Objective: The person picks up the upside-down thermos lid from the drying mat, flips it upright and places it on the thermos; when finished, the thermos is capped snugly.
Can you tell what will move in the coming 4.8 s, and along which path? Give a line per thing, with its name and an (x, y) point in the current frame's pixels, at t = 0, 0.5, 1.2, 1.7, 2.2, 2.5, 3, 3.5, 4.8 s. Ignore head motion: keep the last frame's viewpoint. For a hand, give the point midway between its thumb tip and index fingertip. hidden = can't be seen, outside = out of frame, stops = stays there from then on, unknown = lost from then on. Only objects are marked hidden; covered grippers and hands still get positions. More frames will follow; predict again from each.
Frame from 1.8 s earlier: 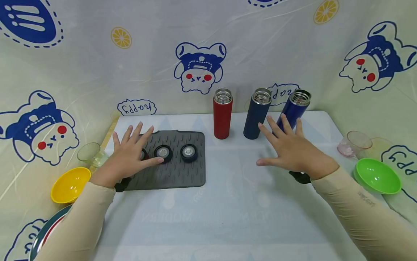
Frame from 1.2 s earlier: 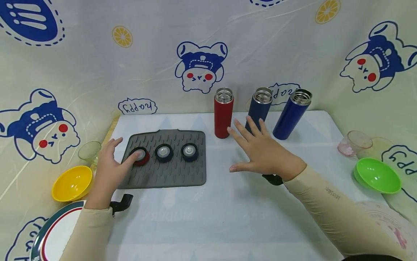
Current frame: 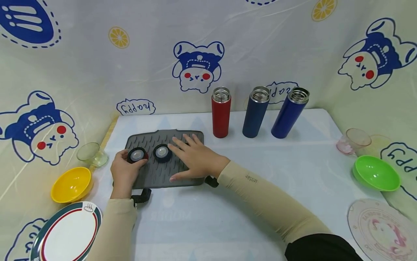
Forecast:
red thermos lid: (137, 156) (137, 149) (167, 146) (178, 147) (184, 143) (185, 144) (183, 142) (184, 139) (200, 97)
left hand: (132, 154) (136, 148) (165, 147) (175, 147) (176, 139) (181, 142) (179, 140) (181, 138) (198, 96)
right hand: (169, 162) (162, 161) (168, 142) (173, 141) (178, 142) (180, 144) (184, 141) (188, 137) (203, 96)

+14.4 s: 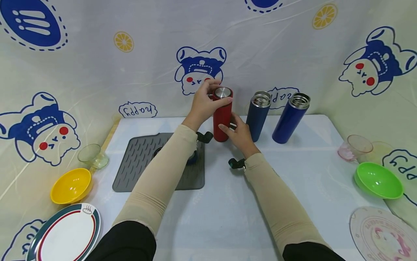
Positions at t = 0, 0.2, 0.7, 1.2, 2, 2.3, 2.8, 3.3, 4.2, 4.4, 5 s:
left hand: (224, 90) (223, 89) (223, 91) (223, 89) (221, 89) (223, 90) (221, 91) (209, 95) (165, 115) (161, 125) (161, 152)

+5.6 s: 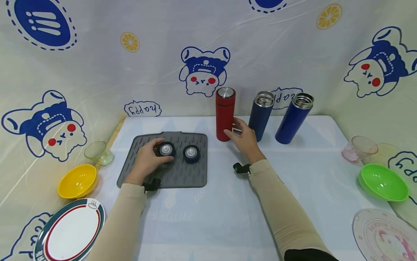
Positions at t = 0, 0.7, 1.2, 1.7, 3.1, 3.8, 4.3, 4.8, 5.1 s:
navy thermos lid: (166, 150) (189, 138) (211, 140) (221, 141) (228, 130) (249, 112) (261, 94) (264, 91) (265, 92)
left hand: (167, 149) (192, 137) (214, 140) (223, 141) (226, 130) (247, 111) (259, 92) (266, 88) (267, 89)
right hand: (227, 124) (231, 128) (220, 136) (223, 136) (232, 131) (257, 114) (273, 112) (261, 120) (259, 122)

